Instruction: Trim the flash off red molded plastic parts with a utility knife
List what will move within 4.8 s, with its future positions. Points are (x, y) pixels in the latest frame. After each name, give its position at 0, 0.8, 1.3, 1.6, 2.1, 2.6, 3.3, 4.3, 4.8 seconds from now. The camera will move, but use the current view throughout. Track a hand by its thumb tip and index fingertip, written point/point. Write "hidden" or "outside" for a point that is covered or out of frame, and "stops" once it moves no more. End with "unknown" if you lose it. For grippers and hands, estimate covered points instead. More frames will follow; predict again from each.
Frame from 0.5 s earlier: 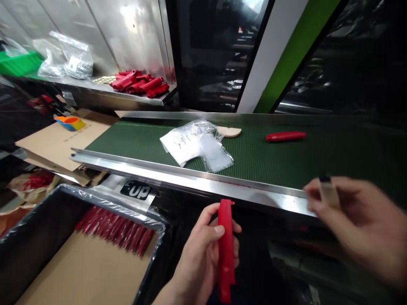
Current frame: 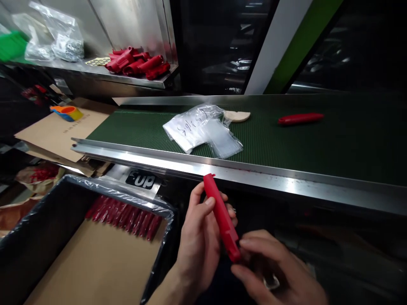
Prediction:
utility knife with cream handle: (270, 278) (312, 229) (305, 219) (313, 228) (283, 218) (294, 220) (295, 226) (296, 232) (297, 236)
red molded plastic part: (221, 217) (247, 214) (256, 215) (259, 219) (239, 240) (249, 258) (249, 266) (239, 269) (247, 289)
left hand: (214, 196)/(212, 185) (218, 213)/(213, 205) (226, 212)/(228, 217) (226, 212)/(229, 212) (235, 217)/(234, 199) (243, 241)/(254, 220) (241, 245)/(253, 223) (236, 233)/(238, 214) (278, 281)/(248, 243)
right hand: (235, 269)/(238, 251) (289, 227)/(283, 209) (297, 215)/(282, 208) (300, 228)/(291, 212) (294, 232)/(275, 206) (295, 231)/(270, 213) (302, 237)/(272, 221) unknown

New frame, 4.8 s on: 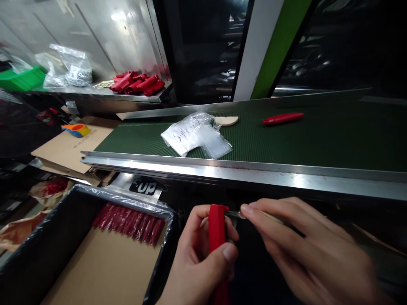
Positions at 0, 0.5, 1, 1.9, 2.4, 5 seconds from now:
red molded plastic part: (218, 252) (220, 253) (218, 255) (222, 259) (223, 262) (280, 154)
left hand: (239, 242)/(224, 222) (237, 243)/(230, 224) (229, 246)/(235, 232) (227, 247)/(241, 241) (228, 251)/(245, 244) unknown
right hand: (270, 231)/(243, 213) (269, 230)/(242, 215) (274, 234)/(249, 220) (274, 240)/(252, 230) (274, 240)/(251, 230) unknown

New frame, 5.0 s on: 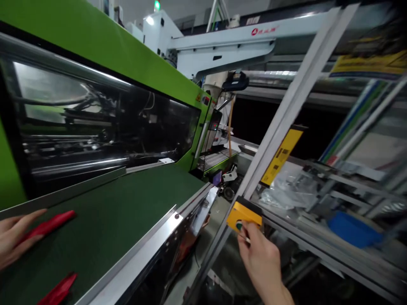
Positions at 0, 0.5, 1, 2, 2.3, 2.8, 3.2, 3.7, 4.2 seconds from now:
utility knife with cream handle: (245, 237) (220, 262) hidden hidden hidden hidden hidden hidden hidden
right hand: (243, 233)/(241, 229) (210, 256)/(209, 239) unknown

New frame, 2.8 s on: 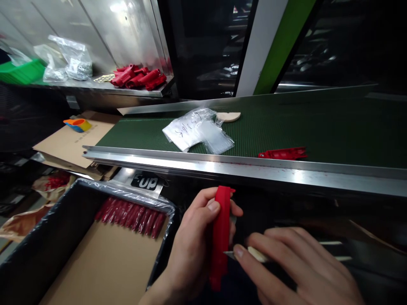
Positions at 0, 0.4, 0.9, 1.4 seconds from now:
utility knife with cream handle: (265, 256) (271, 240) (279, 218) (294, 196)
red molded plastic part: (220, 237) (215, 228) (222, 244) (240, 266)
left hand: (218, 203)/(232, 202) (211, 192)/(222, 192) (250, 249)/(236, 226) (259, 278)/(246, 253)

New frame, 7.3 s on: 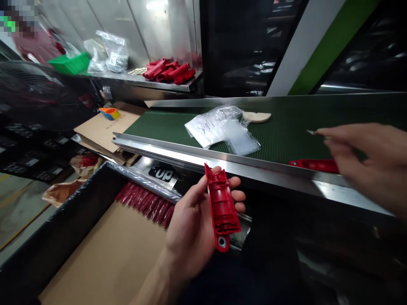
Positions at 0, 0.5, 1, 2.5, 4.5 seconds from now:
utility knife with cream handle: hidden (296, 142) (311, 149) stops
red molded plastic part: (222, 206) (216, 216) (241, 195) (234, 202) (193, 206)
left hand: (209, 179)/(236, 180) (223, 211)/(220, 180) (235, 214)/(218, 184) (207, 208)/(213, 195) (207, 205)/(204, 195)

